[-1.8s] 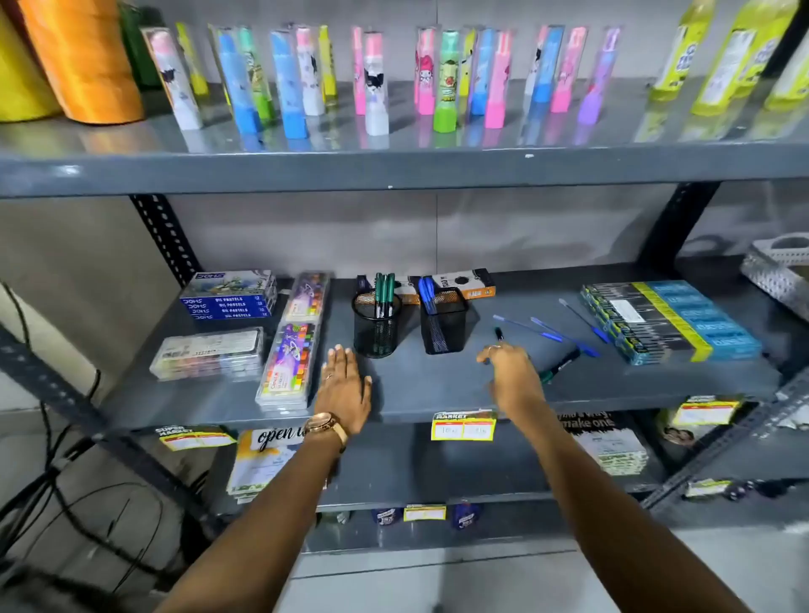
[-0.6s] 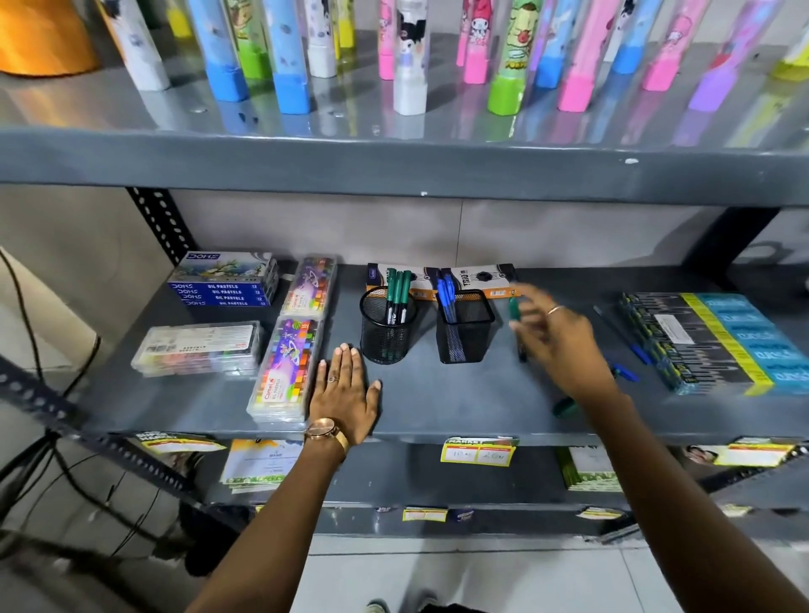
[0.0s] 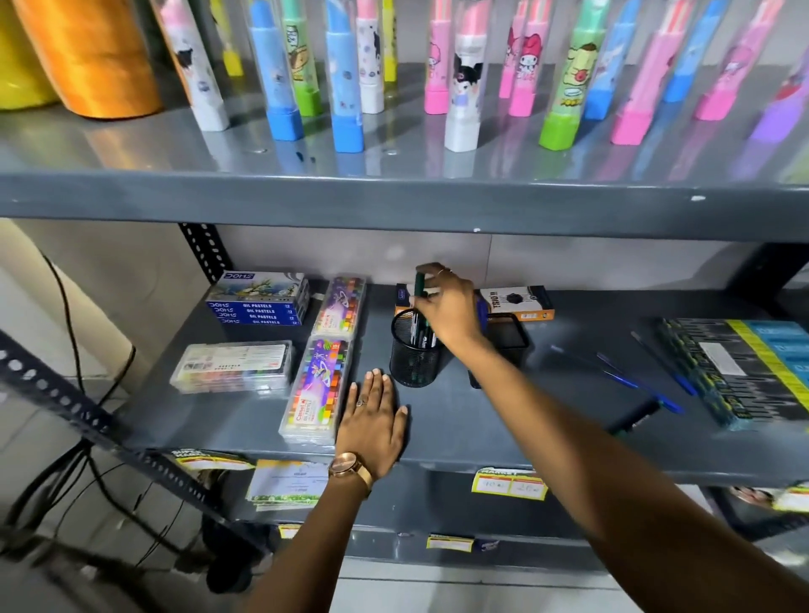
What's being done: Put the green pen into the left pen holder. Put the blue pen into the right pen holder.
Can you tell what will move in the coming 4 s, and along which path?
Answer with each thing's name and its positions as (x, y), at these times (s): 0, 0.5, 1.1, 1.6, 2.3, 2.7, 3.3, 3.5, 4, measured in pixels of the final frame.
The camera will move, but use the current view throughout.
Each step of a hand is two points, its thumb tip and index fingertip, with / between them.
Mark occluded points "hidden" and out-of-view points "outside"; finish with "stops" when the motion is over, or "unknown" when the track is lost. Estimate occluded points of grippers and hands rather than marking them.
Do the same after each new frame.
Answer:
green pen: (635, 418) (635, 418) (627, 424) (556, 405) (404, 316) (414, 320) hidden hidden hidden
blue ballpoint pen: (597, 367) (597, 367) (597, 367) (597, 367) (597, 367) (597, 367) (597, 367) (590, 367) (558, 415)
right hand: (414, 298)/(419, 272) (411, 311)/(429, 282) (618, 445)/(598, 420) (551, 403)/(544, 390) (400, 309)/(407, 290) (409, 310)/(423, 292) (586, 361)/(595, 349) (587, 371)/(590, 362) (546, 404)/(560, 417)

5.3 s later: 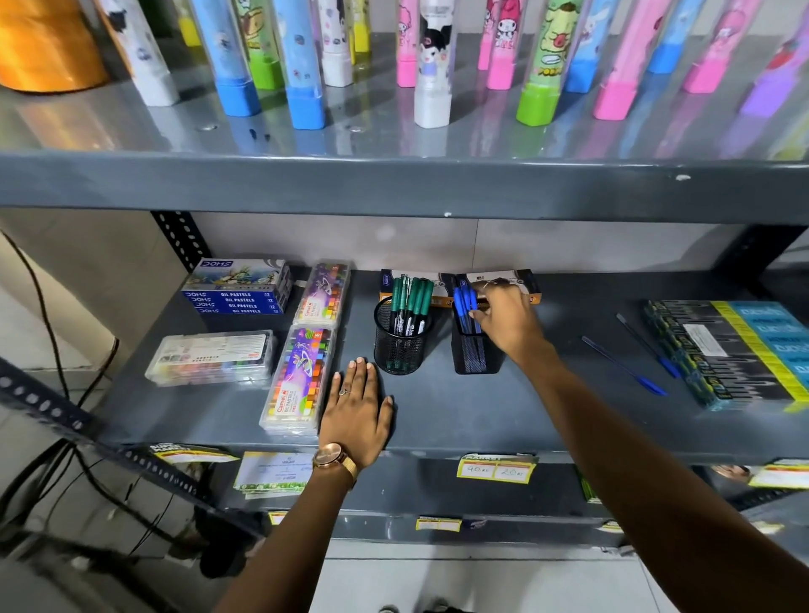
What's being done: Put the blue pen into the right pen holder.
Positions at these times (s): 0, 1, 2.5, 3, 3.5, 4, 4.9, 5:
blue ballpoint pen: (624, 365) (584, 375) (486, 320) hidden hidden hidden hidden hidden
blue ballpoint pen: (648, 346) (648, 346) (648, 346) (648, 346) (640, 343) (569, 390) (529, 277) (508, 276)
right hand: (476, 312)/(478, 291) (551, 361)/(562, 384) (485, 311)/(488, 295) (535, 289)/(551, 293) (608, 348)/(634, 348) (549, 389)/(566, 395) (545, 256)/(545, 225) (523, 257)/(524, 228)

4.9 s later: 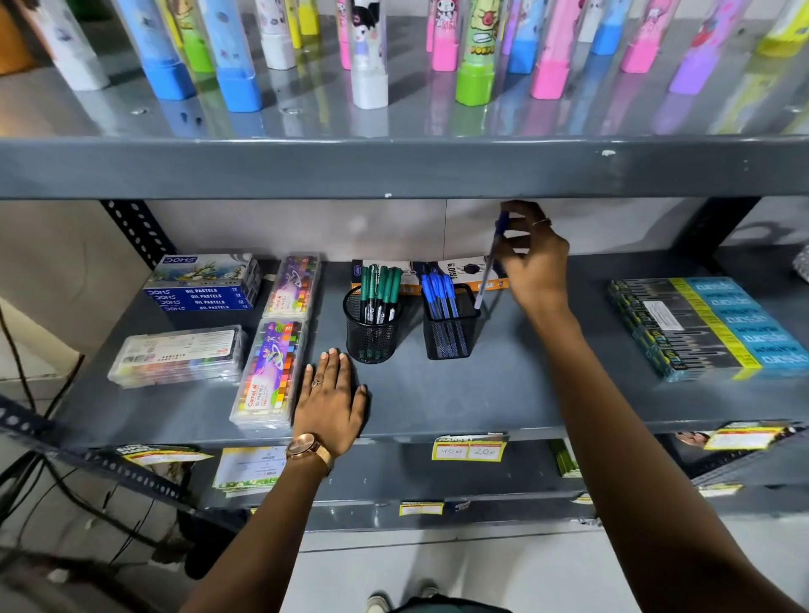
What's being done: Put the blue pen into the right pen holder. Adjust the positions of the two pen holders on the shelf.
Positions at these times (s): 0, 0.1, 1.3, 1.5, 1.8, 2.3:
blue ballpoint pen: (490, 260) (470, 261) hidden hidden hidden hidden
round black mesh pen holder: (372, 326) (372, 326) (374, 326) (373, 325) (372, 345) (379, 383)
square black mesh pen holder: (450, 324) (450, 324) (452, 318) (452, 321) (456, 344) (469, 378)
left hand: (362, 385)/(342, 353) (363, 385)/(342, 354) (407, 350)/(331, 316) (398, 350)/(348, 318) (395, 371)/(354, 343) (409, 412)/(362, 386)
right hand: (506, 239)/(505, 209) (486, 242)/(485, 212) (409, 340)/(482, 305) (423, 341)/(470, 319) (422, 367)/(474, 346) (430, 407)/(486, 383)

